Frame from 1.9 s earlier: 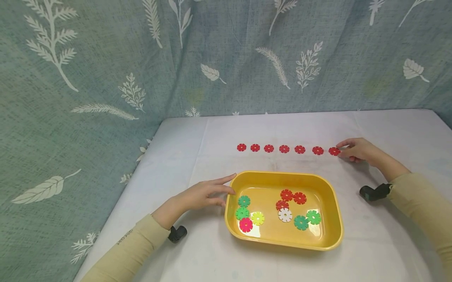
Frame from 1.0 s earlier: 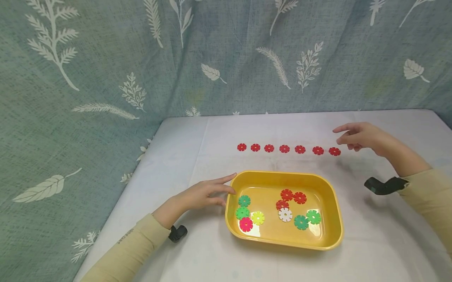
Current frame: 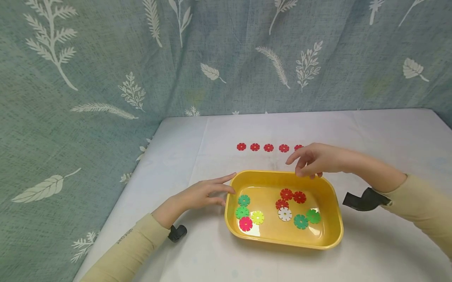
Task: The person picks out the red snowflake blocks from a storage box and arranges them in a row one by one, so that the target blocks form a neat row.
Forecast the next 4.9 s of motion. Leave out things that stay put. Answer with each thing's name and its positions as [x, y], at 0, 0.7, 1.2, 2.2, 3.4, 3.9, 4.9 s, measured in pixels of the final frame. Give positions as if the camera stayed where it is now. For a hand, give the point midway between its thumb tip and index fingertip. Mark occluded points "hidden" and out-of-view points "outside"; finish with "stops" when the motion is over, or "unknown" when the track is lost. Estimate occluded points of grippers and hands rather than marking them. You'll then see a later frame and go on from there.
red snowflake block: [282, 204] [282, 204] [280, 204] [274, 208] [271, 191] [282, 177] [334, 140]
white snowflake block: [285, 215] [285, 215] [285, 215] [274, 220] [274, 223] stops
right hand: [283, 171] [270, 194] [271, 204] [266, 208] [263, 191] [276, 176] [327, 139]

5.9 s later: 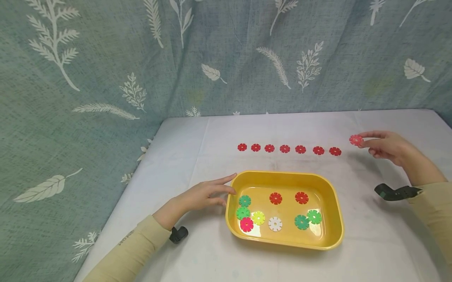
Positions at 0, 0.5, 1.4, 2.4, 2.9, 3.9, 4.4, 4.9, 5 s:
red snowflake block: [357, 140] [355, 145] [352, 152] stops
right hand: [347, 140] [347, 145] [348, 152] [347, 144] [329, 145] [274, 179] [266, 193] [265, 201] [265, 201]

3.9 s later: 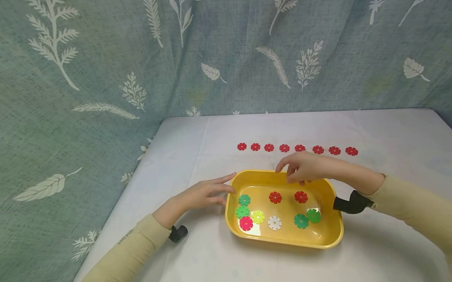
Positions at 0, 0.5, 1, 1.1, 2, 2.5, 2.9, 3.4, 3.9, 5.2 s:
red snowflake block: [275, 197] [275, 197] [274, 198] [273, 199] [269, 203] [268, 191] [278, 177] [300, 161] [334, 143] [373, 144]
right hand: [274, 178] [265, 192] [264, 200] [264, 200] [260, 201] [260, 188] [271, 174] [295, 159] [327, 142] [365, 143]

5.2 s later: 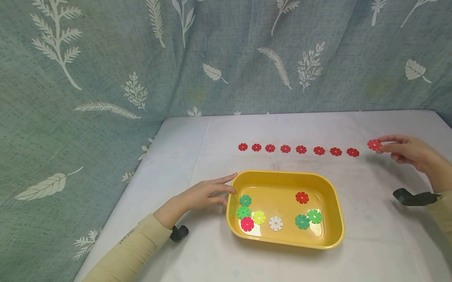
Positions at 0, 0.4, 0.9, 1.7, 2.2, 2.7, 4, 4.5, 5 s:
red snowflake block: [374, 145] hidden hidden [372, 154] stops
red snowflake block: [302, 197] [302, 197] [302, 197] [302, 197] [302, 197] [302, 197] hidden [274, 206] [271, 208]

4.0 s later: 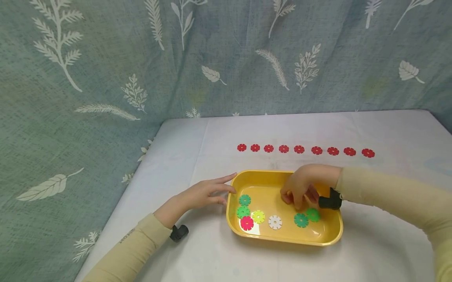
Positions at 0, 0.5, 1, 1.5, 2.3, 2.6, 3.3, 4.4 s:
red snowflake block: hidden [273, 205] [270, 207] [267, 202] [265, 194] [264, 189] [286, 156] [371, 133]
right hand: [285, 207] [264, 206] [260, 209] [256, 206] [254, 197] [254, 191] [275, 159] [353, 133]

